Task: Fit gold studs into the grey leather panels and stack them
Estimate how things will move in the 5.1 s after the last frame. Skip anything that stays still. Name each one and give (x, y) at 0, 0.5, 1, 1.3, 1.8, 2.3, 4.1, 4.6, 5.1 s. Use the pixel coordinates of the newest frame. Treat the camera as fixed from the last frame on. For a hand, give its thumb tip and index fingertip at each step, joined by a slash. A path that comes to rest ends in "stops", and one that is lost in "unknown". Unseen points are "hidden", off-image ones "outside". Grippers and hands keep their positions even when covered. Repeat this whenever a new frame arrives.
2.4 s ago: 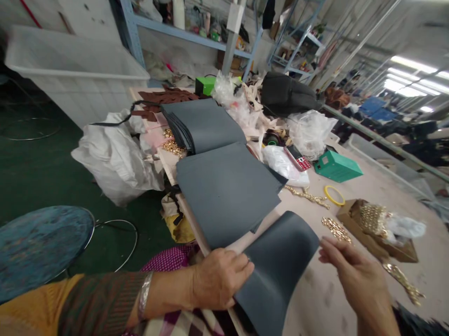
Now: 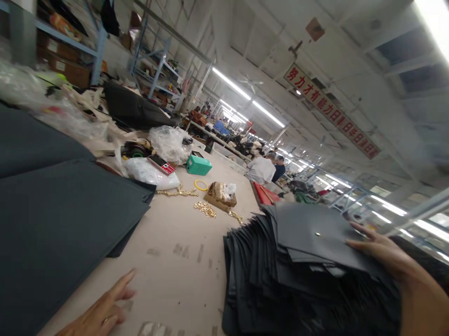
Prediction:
grey leather panel: (319, 235) hidden hidden hidden hidden hidden (274, 224) stops
grey leather panel: (56, 233) (56, 233) (56, 233) (56, 233) (55, 234) (62, 264) (156, 277) (157, 283) (158, 290)
gold stud: hidden (92, 320) (39, 333) outside outside hidden hidden hidden hidden
right hand: (353, 236)/(351, 224) (168, 295)/(167, 281) (73, 317)/(60, 321) (64, 315)/(56, 321) (48, 267)/(49, 266) (65, 273)/(59, 287) (208, 216)/(208, 217) (209, 216)/(210, 217) (158, 258)/(157, 259)

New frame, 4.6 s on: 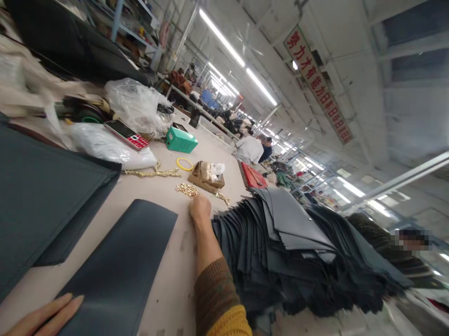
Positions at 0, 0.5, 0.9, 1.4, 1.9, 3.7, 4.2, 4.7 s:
grey leather panel: (125, 282) (126, 290) (128, 270) (115, 298) (122, 292) (289, 228) hidden hidden
right hand: (192, 199)/(194, 201) (120, 262)/(120, 262) (76, 306)/(65, 324) (67, 310)/(63, 314) (80, 291)/(86, 287) (316, 220)/(316, 210) outside outside

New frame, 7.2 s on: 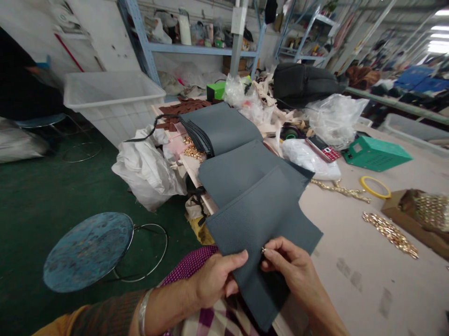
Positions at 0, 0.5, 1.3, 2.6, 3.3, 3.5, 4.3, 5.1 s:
grey leather panel: (263, 238) (290, 258) (308, 279) (341, 286) (346, 278) (345, 276) (340, 294) (332, 295)
gold stud: (263, 250) (292, 262) (307, 288) hidden hidden hidden hidden hidden
left hand: (249, 251)/(237, 282) (287, 279)/(284, 272) (286, 259)/(281, 278) (268, 287)/(295, 272) (279, 277)/(296, 274) (284, 289)/(300, 275) (284, 304)/(293, 282) (268, 290)/(295, 283)
right hand: (264, 249)/(266, 255) (296, 263)/(296, 263) (312, 289)/(308, 297) unknown

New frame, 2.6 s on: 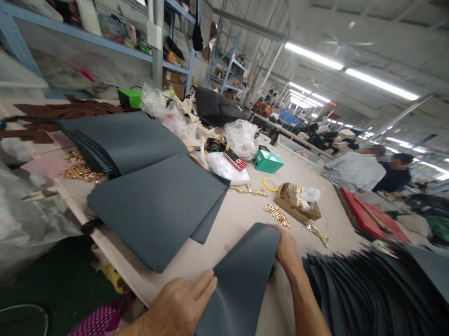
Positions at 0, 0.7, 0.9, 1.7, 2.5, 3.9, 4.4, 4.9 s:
grey leather panel: (242, 280) (248, 271) (245, 271) (242, 287) (237, 298) (356, 320) hidden hidden
left hand: (187, 319)/(216, 283) (200, 299)/(217, 286) (202, 312)/(218, 285) (201, 329)/(211, 297) (185, 324)/(213, 297) unknown

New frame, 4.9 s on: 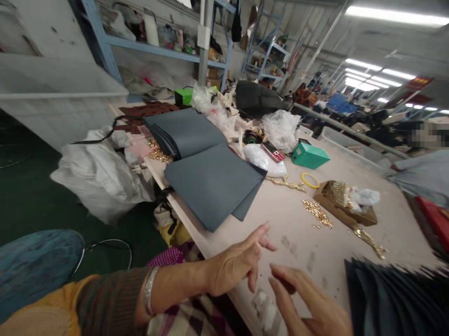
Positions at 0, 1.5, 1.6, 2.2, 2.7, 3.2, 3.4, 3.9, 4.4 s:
grey leather panel: (213, 184) (213, 184) (213, 184) (219, 195) (218, 200) (224, 238) (224, 239) (220, 238) (272, 256)
left hand: (258, 243)/(267, 225) (223, 214)/(233, 215) (221, 221)/(230, 217) (192, 227)/(194, 232) (195, 236)/(196, 243) (201, 247)/(204, 250) (204, 249)/(207, 260) (207, 246)/(213, 260) (222, 279)/(248, 251)
right hand: (265, 285)/(258, 268) (229, 235)/(227, 238) (228, 226)/(226, 223) (229, 223)/(226, 232) (226, 218)/(221, 217) (226, 248)/(223, 253) (220, 244)/(219, 248) (219, 242)/(220, 250) (283, 238)/(276, 240)

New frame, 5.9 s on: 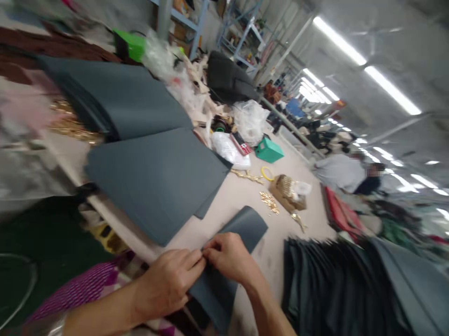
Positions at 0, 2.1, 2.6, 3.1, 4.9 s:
grey leather panel: (228, 266) (409, 280) stops
grey leather panel: (156, 179) (156, 179) (156, 179) (156, 179) (225, 256)
gold stud: hidden (200, 280) (165, 270) (129, 260) hidden
left hand: (180, 287)/(205, 265) (212, 244)/(226, 235) (198, 267)/(211, 220) (133, 228)/(165, 227) (165, 290)/(202, 247)

